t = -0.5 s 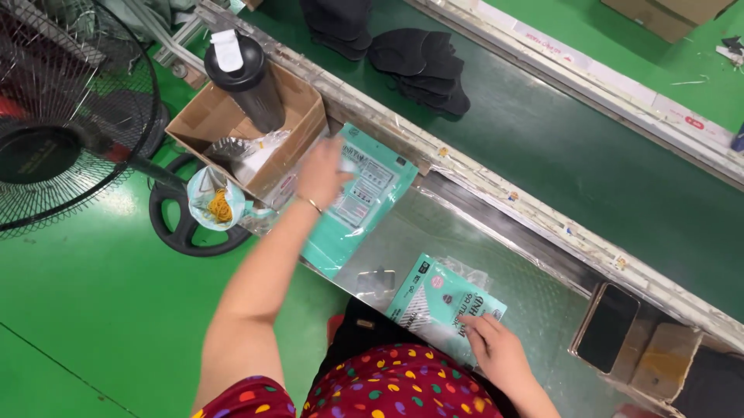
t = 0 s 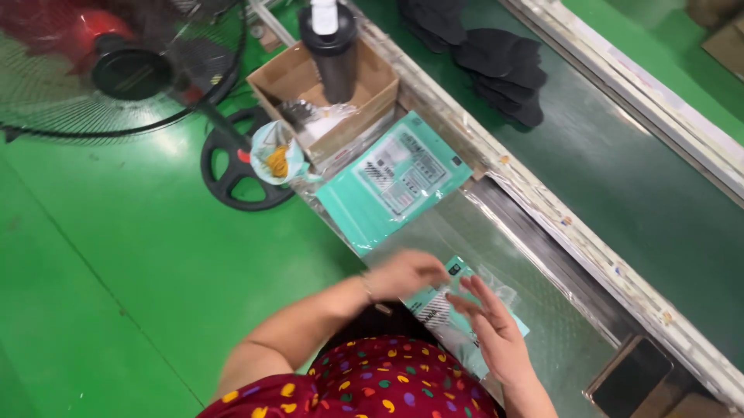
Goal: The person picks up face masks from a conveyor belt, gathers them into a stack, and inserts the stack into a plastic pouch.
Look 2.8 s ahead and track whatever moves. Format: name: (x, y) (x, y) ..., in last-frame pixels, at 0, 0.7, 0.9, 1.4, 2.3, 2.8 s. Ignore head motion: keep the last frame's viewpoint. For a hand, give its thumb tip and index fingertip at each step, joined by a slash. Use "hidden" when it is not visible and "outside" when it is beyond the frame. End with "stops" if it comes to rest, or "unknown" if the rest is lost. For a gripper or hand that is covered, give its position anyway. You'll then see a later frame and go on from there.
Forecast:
stack of black face masks: (502, 72) (502, 72) (502, 72) (502, 72) (564, 140) (509, 308)
left hand: (440, 279)/(444, 276) (263, 155)/(253, 134) (262, 166)/(255, 140) (381, 165)/(369, 141) (564, 165)/(579, 152) (492, 310)/(530, 271)
right hand: (472, 323)/(476, 279) (536, 344)/(563, 287) (589, 346)/(623, 278) outside (473, 335)/(490, 314) (500, 324)/(540, 304)

